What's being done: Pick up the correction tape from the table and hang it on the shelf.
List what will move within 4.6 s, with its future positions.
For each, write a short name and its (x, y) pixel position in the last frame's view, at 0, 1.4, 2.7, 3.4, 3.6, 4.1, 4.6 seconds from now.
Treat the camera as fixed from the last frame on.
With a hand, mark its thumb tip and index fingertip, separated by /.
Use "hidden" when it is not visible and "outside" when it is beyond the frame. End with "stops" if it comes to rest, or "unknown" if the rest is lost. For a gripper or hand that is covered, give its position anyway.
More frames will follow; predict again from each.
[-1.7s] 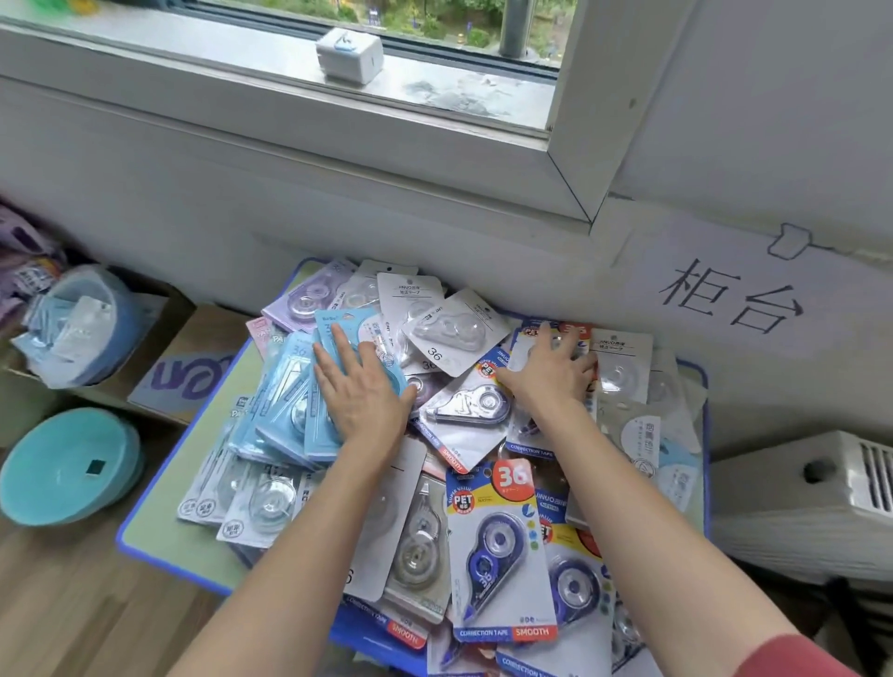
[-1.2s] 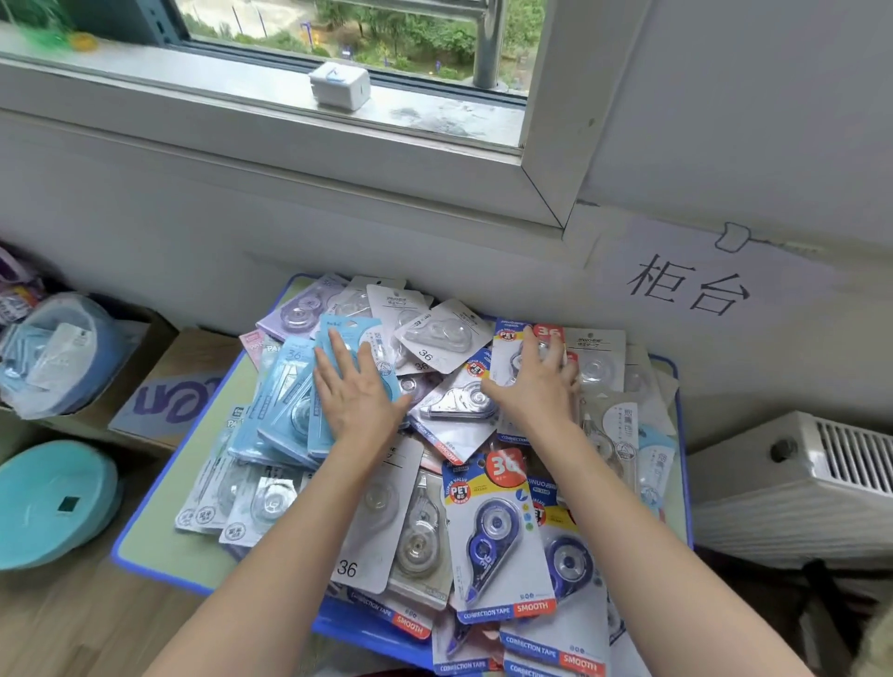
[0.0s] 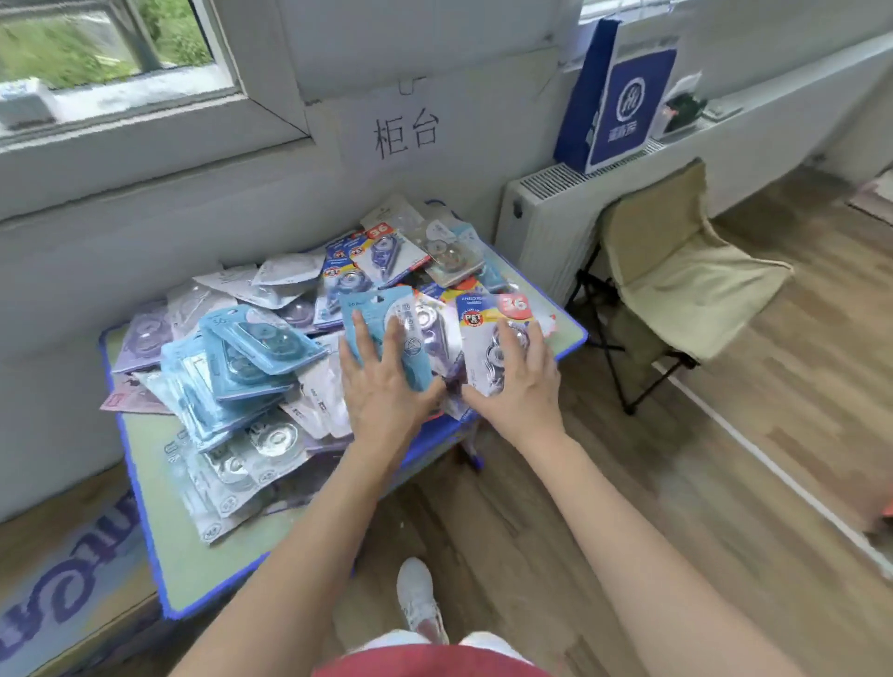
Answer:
light blue correction tape pack: (386, 339) outside outside outside outside outside outside
PET 36 black correction tape pack: (498, 342) outside hidden outside outside outside outside
left hand: (441, 373)/(391, 312) outside outside outside outside outside outside
right hand: (463, 386)/(503, 316) outside unknown

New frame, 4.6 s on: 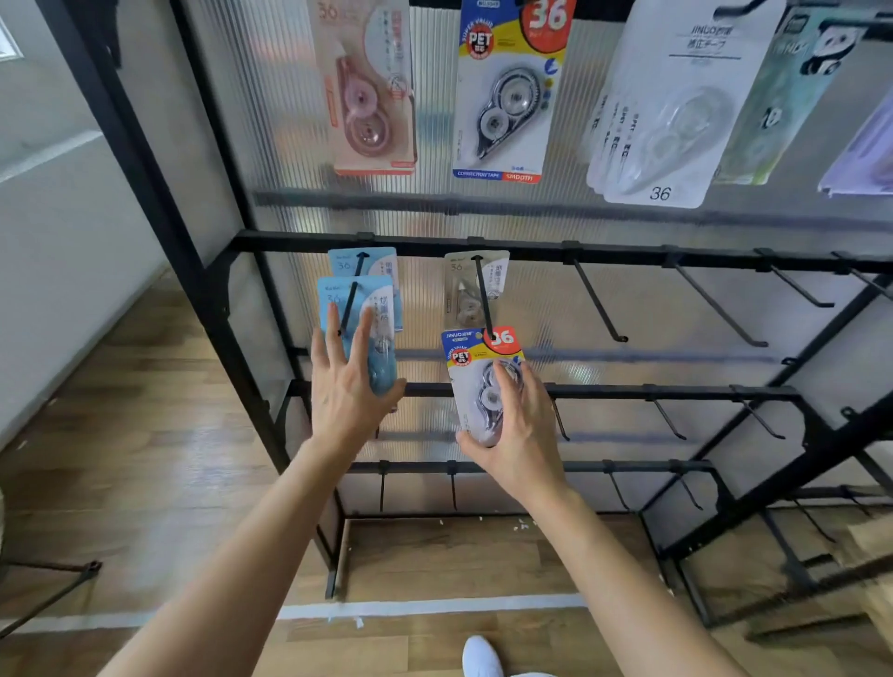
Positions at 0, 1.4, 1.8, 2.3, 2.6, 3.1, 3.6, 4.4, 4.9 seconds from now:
light blue correction tape pack: (359, 335) (367, 289) stops
PET 36 black correction tape pack: (488, 387) (570, 394) (579, 217) (563, 96) (535, 78) (519, 97) (534, 69) (507, 85) (494, 121)
left hand: (403, 380)/(364, 304) (452, 350)/(443, 273) (395, 317)/(379, 251) (390, 315)/(378, 263) (391, 316)/(379, 258) (392, 326)/(380, 263) (391, 332)/(379, 266) stops
right hand: (455, 432)/(497, 368) (526, 449)/(587, 359) (525, 292)/(600, 189) (513, 171)/(590, 71) (496, 161)/(569, 60) (475, 186)/(541, 85) (481, 152)/(560, 51) (456, 148)/(523, 55) (481, 220)/(521, 132)

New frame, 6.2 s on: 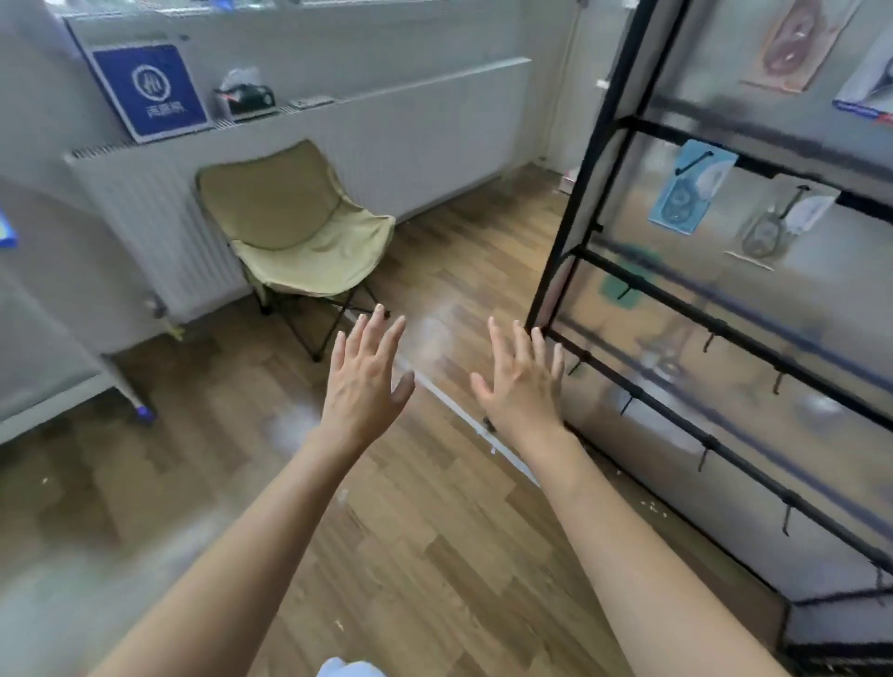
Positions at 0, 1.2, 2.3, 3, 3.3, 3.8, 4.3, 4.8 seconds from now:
left hand: (408, 368)/(399, 313) outside outside outside outside outside outside outside
right hand: (477, 367)/(497, 310) outside outside outside outside outside outside outside

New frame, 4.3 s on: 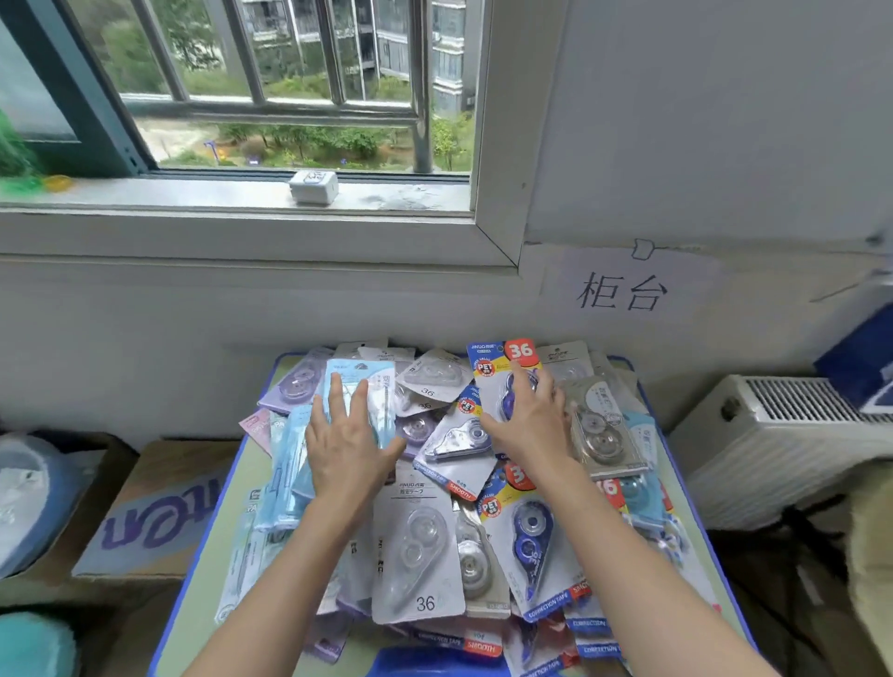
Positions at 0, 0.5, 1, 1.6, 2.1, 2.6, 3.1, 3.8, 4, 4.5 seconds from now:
light blue correction tape pack: (354, 422) (418, 493) outside hidden hidden hidden hidden hidden hidden hidden
PET 36 blue correction tape pack: (508, 395) (566, 570) outside hidden hidden hidden hidden hidden hidden hidden
left hand: (398, 426)/(358, 376) (444, 547)/(434, 458) outside unknown
right hand: (481, 409)/(517, 357) (515, 587)/(601, 538) outside unknown

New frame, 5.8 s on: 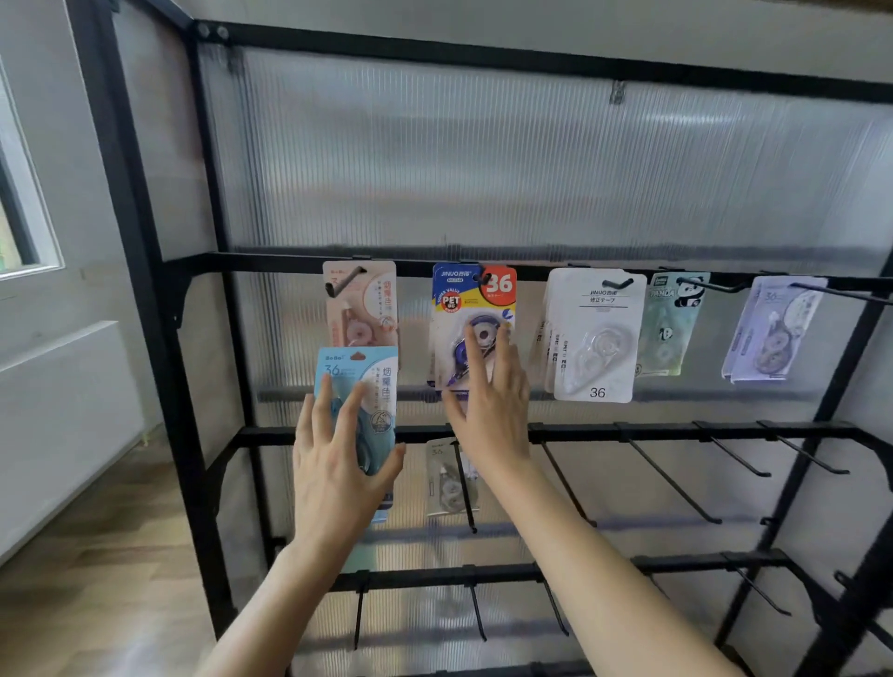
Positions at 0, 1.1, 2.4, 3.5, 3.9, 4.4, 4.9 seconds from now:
light blue correction tape pack: (356, 426) (337, 577) (352, 519) (352, 475) stops
left hand: (400, 446)/(360, 382) (371, 643)/(328, 550) (384, 548)/(360, 478) (386, 583)/(358, 514) outside/(365, 642) outside unknown
right hand: (440, 394)/(471, 330) (426, 476)/(446, 431) (428, 484)/(445, 443) (426, 530)/(424, 490) outside/(469, 661) outside unknown

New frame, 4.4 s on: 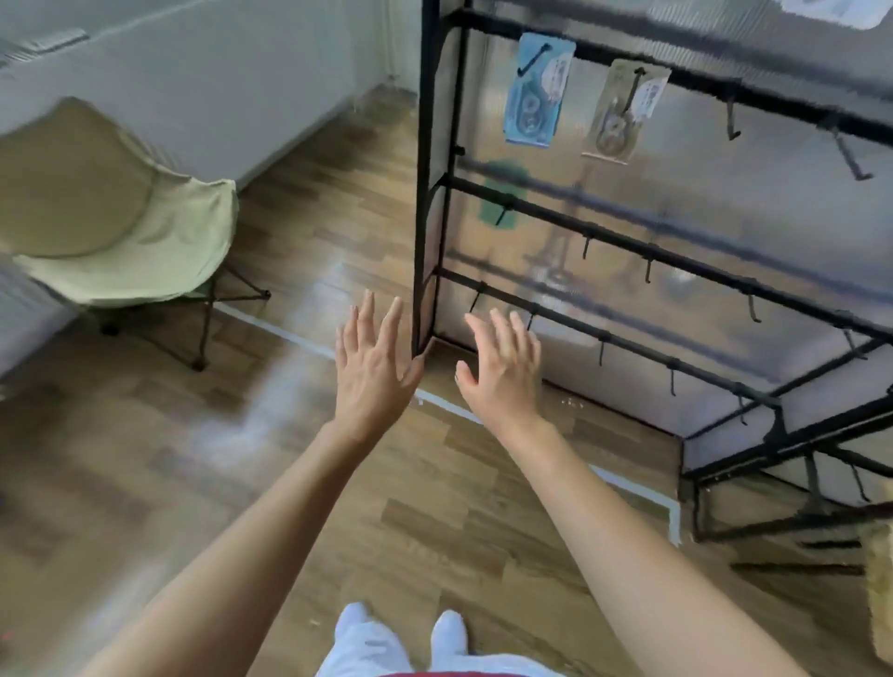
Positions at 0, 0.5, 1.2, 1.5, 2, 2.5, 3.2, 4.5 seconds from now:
left hand: (420, 353)/(397, 295) (51, 507)/(4, 446) outside outside outside outside outside outside
right hand: (464, 365)/(472, 315) (135, 470)/(152, 396) outside outside outside outside outside outside

